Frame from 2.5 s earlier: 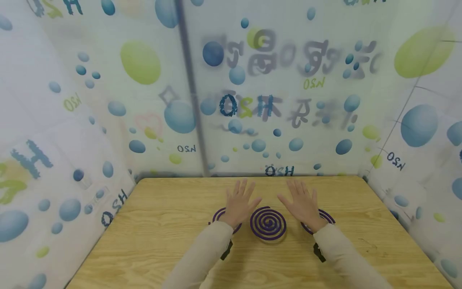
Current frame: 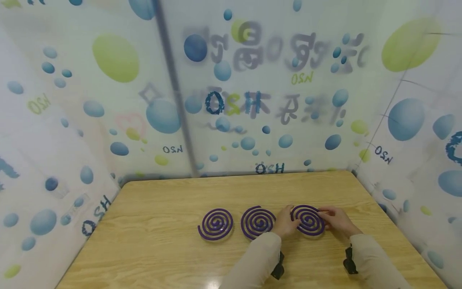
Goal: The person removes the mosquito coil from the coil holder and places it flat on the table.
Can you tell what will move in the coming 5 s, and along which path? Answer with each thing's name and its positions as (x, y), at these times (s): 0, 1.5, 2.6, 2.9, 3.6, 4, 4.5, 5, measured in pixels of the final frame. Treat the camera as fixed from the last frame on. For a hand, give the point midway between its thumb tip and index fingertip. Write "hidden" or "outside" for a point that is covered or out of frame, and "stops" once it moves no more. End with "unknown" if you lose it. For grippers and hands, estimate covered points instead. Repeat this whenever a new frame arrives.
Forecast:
purple spiral mosquito coil: (308, 220) (308, 219) (306, 219) (307, 219) (306, 218) (307, 218) (306, 212) (301, 200)
left hand: (294, 213) (293, 216) (290, 216) (290, 216) (290, 215) (291, 215) (289, 210) (284, 197)
right hand: (315, 212) (314, 213) (311, 213) (311, 213) (311, 212) (311, 213) (311, 205) (306, 192)

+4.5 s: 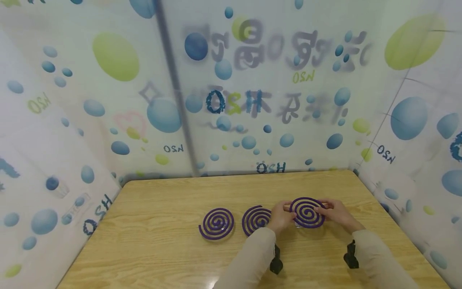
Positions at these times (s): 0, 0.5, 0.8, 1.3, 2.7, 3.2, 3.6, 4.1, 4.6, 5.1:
purple spiral mosquito coil: (308, 212) (303, 199) (299, 193) (296, 194) (295, 198) stops
left hand: (290, 209) (285, 197) (281, 193) (281, 193) (277, 198) (276, 198) (277, 200) (278, 204) (278, 204) (275, 199)
right hand: (312, 205) (308, 192) (305, 186) (303, 189) (306, 197) (306, 199) stops

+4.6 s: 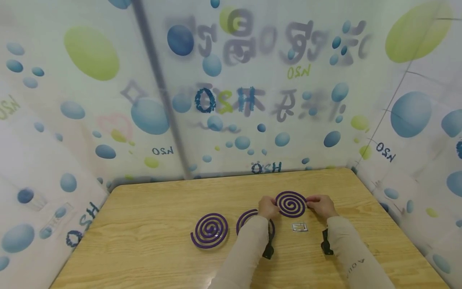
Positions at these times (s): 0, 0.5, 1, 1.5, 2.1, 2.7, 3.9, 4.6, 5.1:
purple spiral mosquito coil: (253, 224) (253, 224) (253, 224) (253, 224) (253, 224) (253, 224) (256, 230) (260, 230) (262, 228)
left hand: (274, 206) (271, 202) (261, 192) (262, 190) (248, 202) (240, 212) (240, 219) (241, 222) (244, 222)
right hand: (304, 203) (305, 202) (307, 200) (307, 196) (287, 203) (272, 218) (268, 224) (273, 224) (274, 222)

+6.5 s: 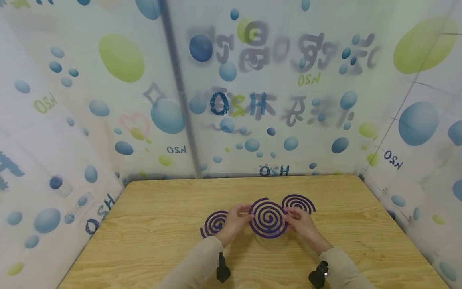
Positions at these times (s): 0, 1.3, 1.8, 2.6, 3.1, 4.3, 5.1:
purple spiral mosquito coil: (268, 218) (262, 201) (262, 205) stops
left hand: (250, 211) (244, 196) (243, 201) (242, 204) (242, 205) (242, 207) (238, 198)
right hand: (281, 213) (273, 197) (274, 201) (272, 204) (272, 205) (273, 205) (276, 201)

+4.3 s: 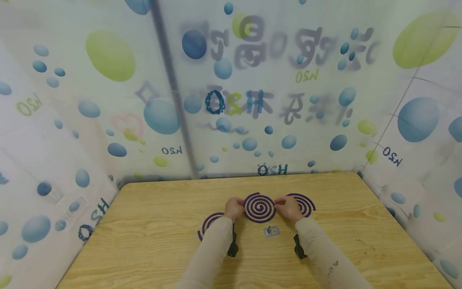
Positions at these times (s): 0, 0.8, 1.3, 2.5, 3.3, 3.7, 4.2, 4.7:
left hand: (240, 207) (236, 199) (233, 197) (204, 210) (202, 223) stops
right hand: (272, 205) (274, 201) (270, 203) (232, 209) (228, 221) stops

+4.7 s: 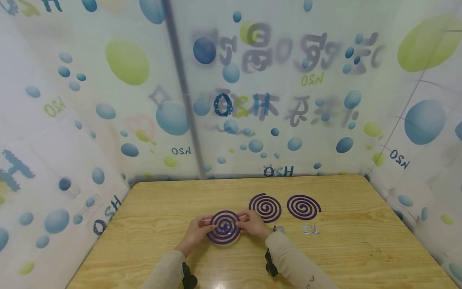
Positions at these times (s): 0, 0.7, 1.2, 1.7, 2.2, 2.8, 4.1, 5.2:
purple spiral mosquito coil: (224, 227) (225, 223) (223, 215) (226, 207) (226, 203) (228, 204) (227, 209) (226, 209)
left hand: (212, 221) (210, 218) (208, 209) (208, 203) (208, 200) (211, 201) (207, 208) (207, 210)
right hand: (233, 221) (233, 217) (232, 209) (234, 199) (236, 197) (238, 200) (237, 208) (236, 208)

